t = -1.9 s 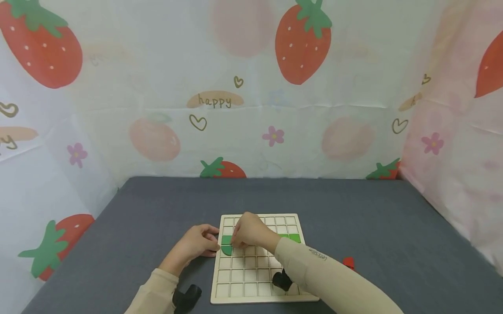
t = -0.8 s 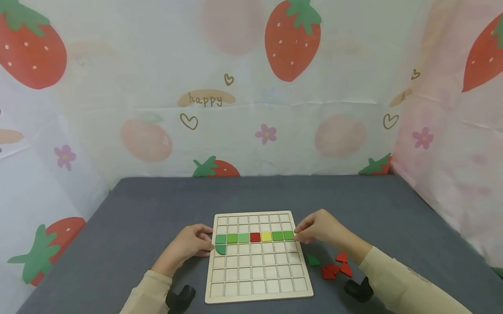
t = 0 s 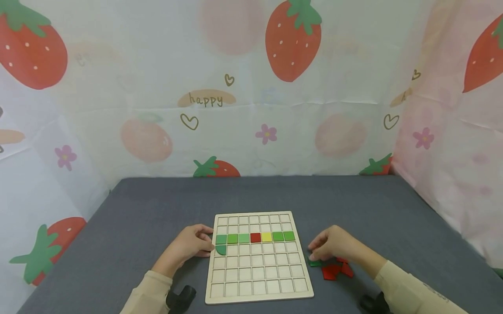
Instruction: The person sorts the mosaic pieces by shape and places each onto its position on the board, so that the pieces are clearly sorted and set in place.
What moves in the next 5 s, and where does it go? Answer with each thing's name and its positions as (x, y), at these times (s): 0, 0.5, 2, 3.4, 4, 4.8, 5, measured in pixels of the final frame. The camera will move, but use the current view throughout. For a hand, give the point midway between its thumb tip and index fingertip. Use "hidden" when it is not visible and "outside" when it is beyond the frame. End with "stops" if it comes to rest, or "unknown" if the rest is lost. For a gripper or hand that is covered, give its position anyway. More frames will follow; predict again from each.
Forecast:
green quarter-circle piece: (314, 263) (313, 260) (277, 249) (234, 248) stops
right hand: (303, 248) (304, 255) (268, 239) (233, 239) (235, 241) (272, 226) (282, 227)

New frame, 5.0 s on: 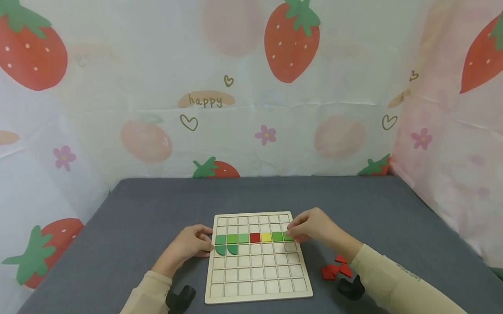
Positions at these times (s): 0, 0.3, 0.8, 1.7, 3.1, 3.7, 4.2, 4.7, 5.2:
red quarter-circle piece: (341, 258) (341, 258) (341, 258) (341, 258) (330, 256) (295, 241) (268, 241) (252, 243) (245, 248)
right hand: (281, 227) (294, 228) (317, 236) (332, 247) (322, 247) (290, 232) (264, 232) (249, 234) (243, 238)

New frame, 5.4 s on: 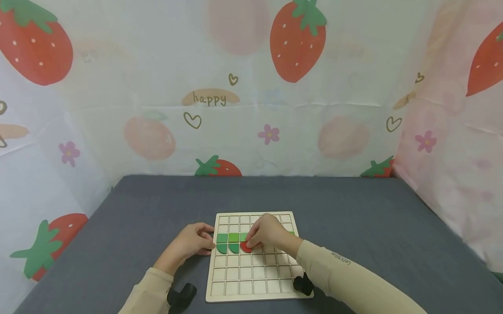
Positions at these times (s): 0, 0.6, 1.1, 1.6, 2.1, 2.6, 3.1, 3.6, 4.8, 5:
red quarter-circle piece: (347, 272) (347, 272) (347, 272) (347, 272) (347, 272) (347, 272) (346, 271) (346, 271) (308, 254) (301, 249)
right hand: (245, 238) (245, 240) (252, 234) (287, 231) (311, 239) (331, 250) (336, 259) (336, 263) (298, 242) (290, 240)

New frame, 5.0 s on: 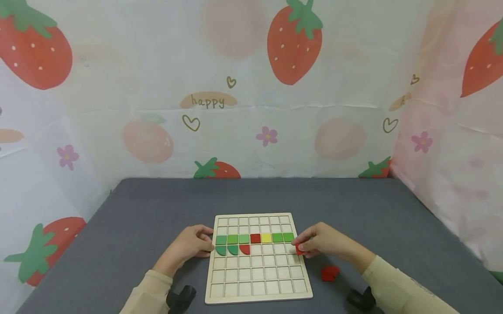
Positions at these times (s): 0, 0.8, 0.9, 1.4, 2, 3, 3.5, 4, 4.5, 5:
red quarter-circle piece: (299, 249) (266, 245) (264, 245) (257, 247) stops
right hand: (289, 241) (263, 236) (260, 237) (255, 238) (255, 241) (285, 237) (308, 243) (321, 254) (324, 261) (325, 265)

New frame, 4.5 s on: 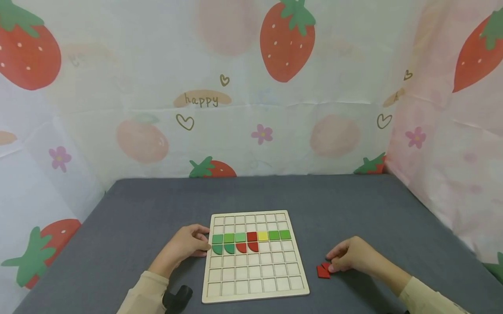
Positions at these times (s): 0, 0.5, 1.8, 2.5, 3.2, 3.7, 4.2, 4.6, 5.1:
red quarter-circle piece: (327, 266) (327, 266) (298, 252) (284, 246) (268, 245) stops
right hand: (320, 258) (321, 262) (291, 240) (277, 236) (264, 236) (262, 238) (270, 237) (292, 242) (308, 254)

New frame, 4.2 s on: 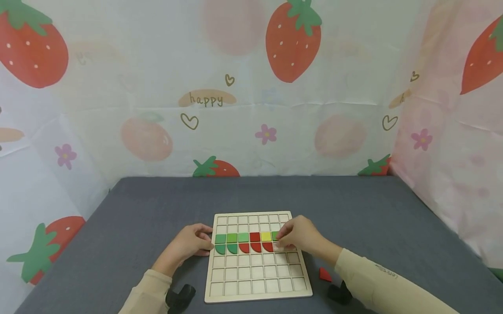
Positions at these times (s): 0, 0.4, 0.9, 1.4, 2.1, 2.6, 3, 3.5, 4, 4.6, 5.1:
red quarter-circle piece: (325, 276) (325, 276) (325, 276) (324, 275) (328, 276) (320, 268) (312, 260) (300, 249) (283, 248) stops
right hand: (273, 237) (295, 243) (311, 255) (314, 263) (314, 265) (306, 256) (302, 250) (289, 240) (278, 239) stops

